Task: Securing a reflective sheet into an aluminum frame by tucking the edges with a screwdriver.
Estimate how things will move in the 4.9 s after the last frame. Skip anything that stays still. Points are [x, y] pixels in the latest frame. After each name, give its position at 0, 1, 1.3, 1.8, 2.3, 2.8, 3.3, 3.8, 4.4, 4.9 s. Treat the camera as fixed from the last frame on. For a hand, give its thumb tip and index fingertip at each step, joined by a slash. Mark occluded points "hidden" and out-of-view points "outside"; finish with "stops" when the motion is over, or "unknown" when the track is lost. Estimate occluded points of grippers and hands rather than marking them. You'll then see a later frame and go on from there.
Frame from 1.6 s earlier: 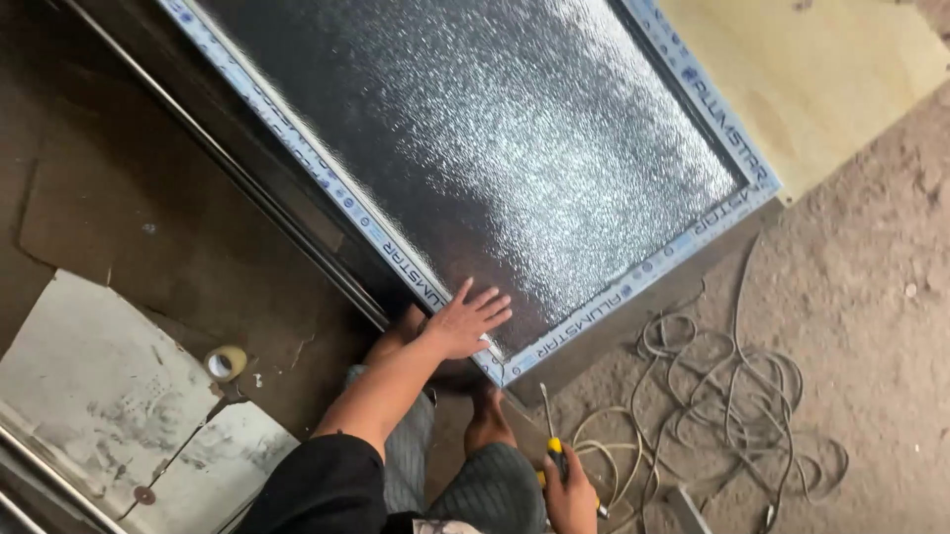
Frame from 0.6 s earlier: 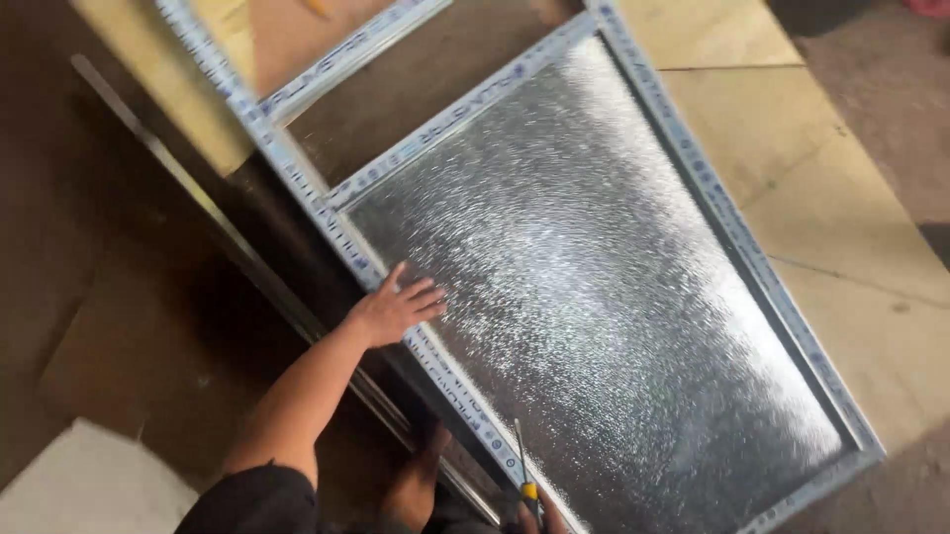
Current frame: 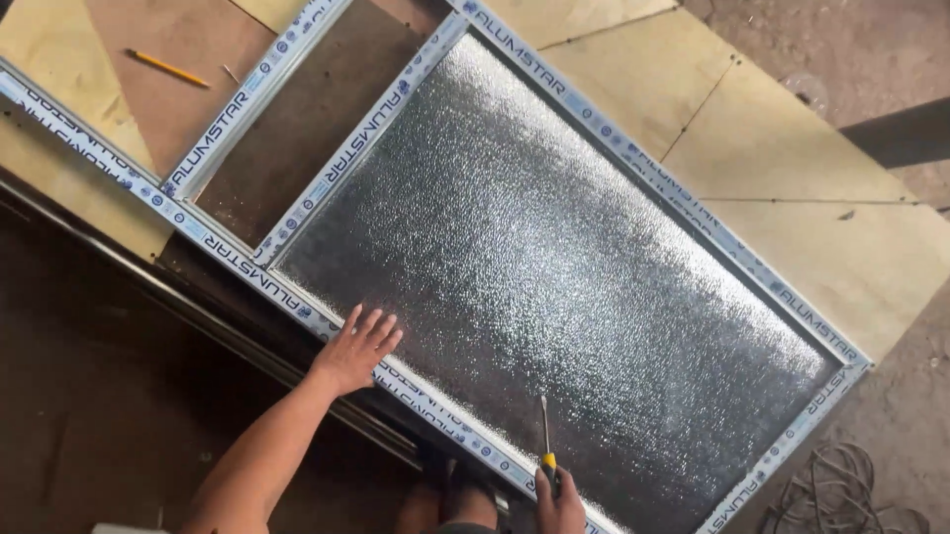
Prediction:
yellow and black screwdriver: [548, 455] [430, 410] [312, 353] [263, 297] [234, 264] [252, 288] [241, 269] [247, 274] [252, 282] [404, 403]
left hand: [366, 368]/[399, 334] [339, 340]/[362, 272] [261, 303]/[324, 271] [252, 296]/[308, 267] [253, 296]/[299, 267] [255, 294]/[291, 266] [253, 294]/[289, 267] [254, 294]/[291, 267] [251, 289]/[292, 262] [476, 162]/[492, 119]
right hand: [537, 478]/[548, 473] [417, 418]/[430, 421] [299, 375]/[319, 371] [244, 304]/[255, 316] [213, 270]/[219, 292] [237, 293]/[244, 309] [219, 268]/[227, 297] [226, 276]/[237, 298] [238, 280]/[249, 306] [394, 409]/[400, 406]

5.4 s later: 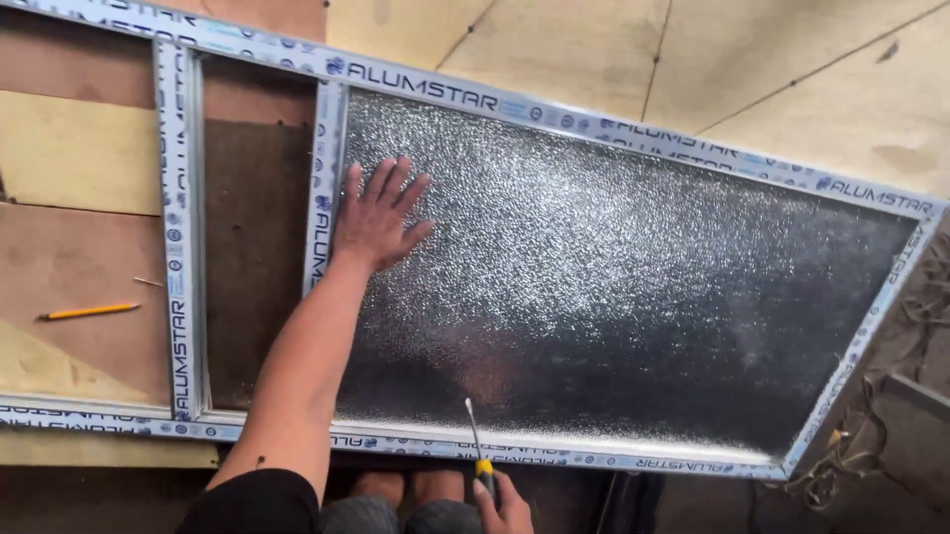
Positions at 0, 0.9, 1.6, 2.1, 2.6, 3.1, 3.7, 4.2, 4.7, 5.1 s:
yellow and black screwdriver: [482, 463] [438, 433] [357, 458] [329, 478] [391, 458] [410, 472] [390, 448] [394, 457] stops
aluminum frame with reflective sheet: [445, 267] [445, 267] [445, 267] [445, 267] [445, 267] [445, 267] [437, 256] [423, 276] [428, 294] [428, 289]
left hand: [435, 224]/[426, 172] [418, 283]/[426, 218] [318, 378]/[331, 366] [298, 400]/[364, 361] [325, 391]/[354, 362] [318, 374]/[286, 351] [317, 370]/[316, 351] [323, 362]/[340, 362] [326, 371]/[344, 365] [324, 364]/[335, 358]
right hand: [481, 484]/[486, 472] [413, 441]/[414, 454] [333, 460]/[325, 476] [308, 487]/[299, 499] [365, 451]/[364, 452] [396, 453]/[399, 452] [389, 444]/[397, 426] [409, 449]/[407, 432] stops

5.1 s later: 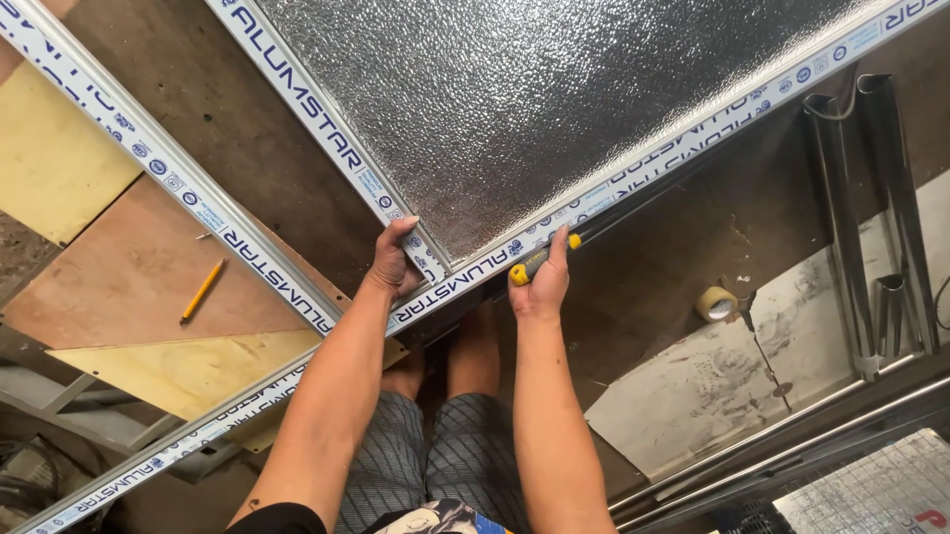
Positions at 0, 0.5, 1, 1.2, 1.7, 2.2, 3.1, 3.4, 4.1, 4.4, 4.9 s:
yellow and black screwdriver: [554, 254] [553, 254] [550, 256] [551, 257] [566, 245] [570, 246] [567, 240] [563, 239] [560, 238] [560, 235] [550, 275]
aluminum frame with reflective sheet: [445, 59] [444, 65] [436, 72] [440, 76] [433, 51] [437, 42] [434, 31] [435, 32] [443, 28] [446, 26] outside
left hand: [415, 227]/[424, 217] [414, 230]/[422, 222] [404, 233]/[422, 223] [408, 227]/[426, 218] [413, 211]/[437, 184] [447, 225]/[473, 191] [449, 244]/[467, 196] [452, 249]/[468, 198] [451, 246]/[456, 206] [409, 254]/[450, 232] [419, 251]/[448, 241]
right hand: [565, 229]/[550, 223] [564, 227]/[549, 224] [564, 228]/[550, 225] [565, 228]/[549, 225] [556, 227]/[543, 248] [554, 229]/[545, 246] [550, 226]/[538, 244] [547, 223]/[535, 244] [539, 225]/[528, 243] [540, 229]/[528, 245] [525, 275]/[531, 287]

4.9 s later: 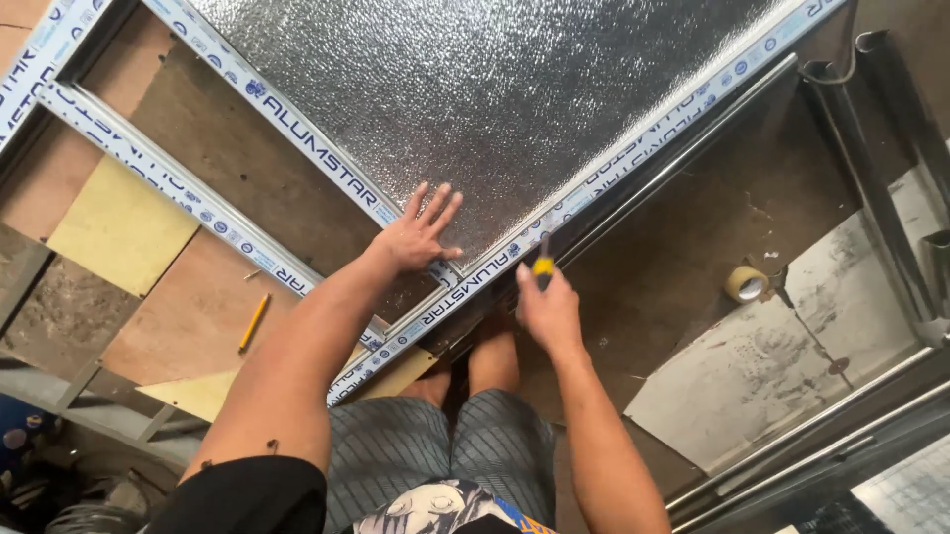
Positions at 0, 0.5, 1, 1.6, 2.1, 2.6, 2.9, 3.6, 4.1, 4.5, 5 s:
yellow and black screwdriver: [543, 267] [466, 311] [454, 305] [451, 298] [452, 301] [446, 289] [441, 287] [487, 306] [484, 292] stops
aluminum frame with reflective sheet: [416, 74] [416, 74] [416, 74] [416, 74] [416, 74] [416, 74] [416, 74] [416, 74] [414, 68] [402, 53] [388, 46]
left hand: [434, 262]/[458, 251] [447, 258]/[452, 250] [445, 257]/[449, 251] [446, 256]/[447, 250] [430, 254]/[445, 251] [428, 255]/[439, 251] [428, 253]/[440, 249] [436, 257]/[445, 239] [454, 250]/[447, 181] [463, 298]/[450, 205] [469, 301]/[451, 216]
right hand: [521, 270]/[530, 280] [458, 322]/[469, 315] [453, 311]/[459, 313] [450, 304]/[454, 308] [450, 305]/[456, 306] [441, 301]/[446, 307] [437, 298]/[442, 302] [490, 327]/[499, 298] [495, 321]/[498, 288] stops

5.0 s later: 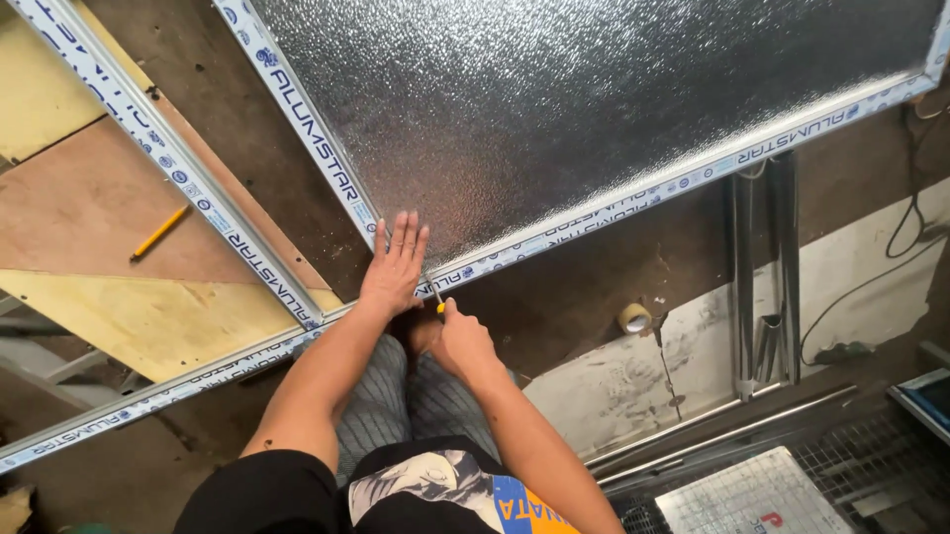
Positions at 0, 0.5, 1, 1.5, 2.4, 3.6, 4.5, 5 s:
yellow and black screwdriver: [441, 306] [430, 311] [432, 314] [422, 318] [438, 323] [533, 253] [525, 252] [526, 259]
aluminum frame with reflective sheet: [430, 89] [434, 97] [433, 94] [441, 105] [413, 105] [413, 105] [413, 105] [441, 128]
left hand: [418, 311]/[426, 233] [414, 308]/[422, 237] [413, 306]/[424, 237] [412, 306]/[423, 236] [414, 305]/[424, 237] [339, 44]/outside [375, 146]/[348, 29] [392, 261]/[360, 233]
right hand: [446, 335]/[451, 307] [425, 332]/[434, 314] [431, 335]/[436, 318] [425, 335]/[426, 320] [448, 346]/[457, 345] [508, 261]/[542, 257] [504, 259]/[539, 255] [506, 268]/[543, 258]

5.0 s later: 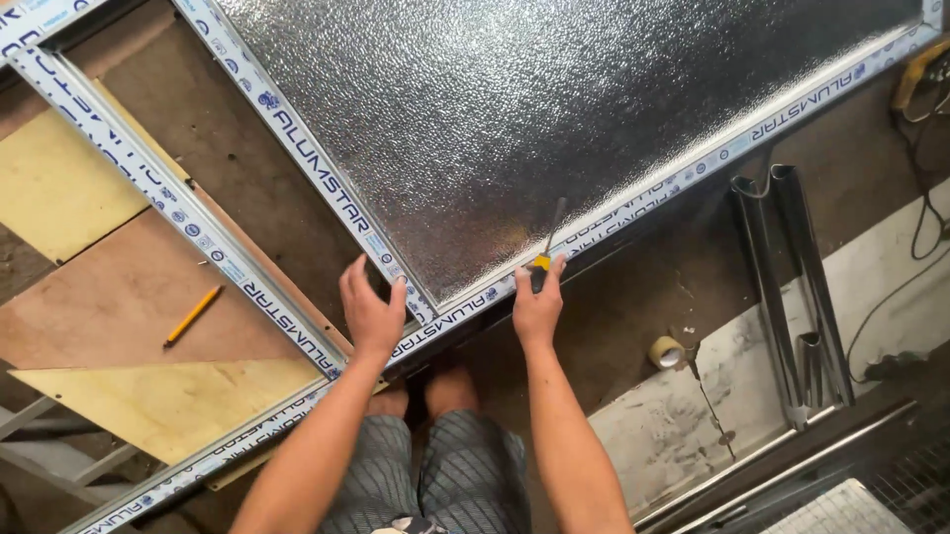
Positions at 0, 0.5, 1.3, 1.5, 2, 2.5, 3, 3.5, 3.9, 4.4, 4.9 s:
yellow and black screwdriver: [542, 261] [567, 304] hidden hidden hidden hidden hidden hidden hidden hidden hidden
aluminum frame with reflective sheet: [430, 111] [453, 123] [480, 147] [479, 154] [460, 160] [472, 172] [476, 176] [462, 166] [458, 161] [445, 158] [444, 158]
left hand: [403, 283]/[367, 259] [435, 303]/[405, 304] [432, 302]/[420, 312] [428, 299]/[422, 308] [428, 298]/[425, 307] [430, 301]/[425, 311] [434, 303]/[427, 301] [404, 309]/[410, 299] [415, 306]/[418, 295] [405, 310]/[409, 293] [406, 310]/[412, 294]
right hand: [523, 272]/[560, 258] [561, 302]/[548, 307] [532, 295]/[504, 277] [523, 298]/[496, 276] [522, 307]/[496, 280] [533, 323]/[506, 285] [533, 326]/[500, 287] [534, 323]/[511, 284] [517, 312]/[489, 289] [498, 320]/[479, 291] [488, 324]/[473, 299]

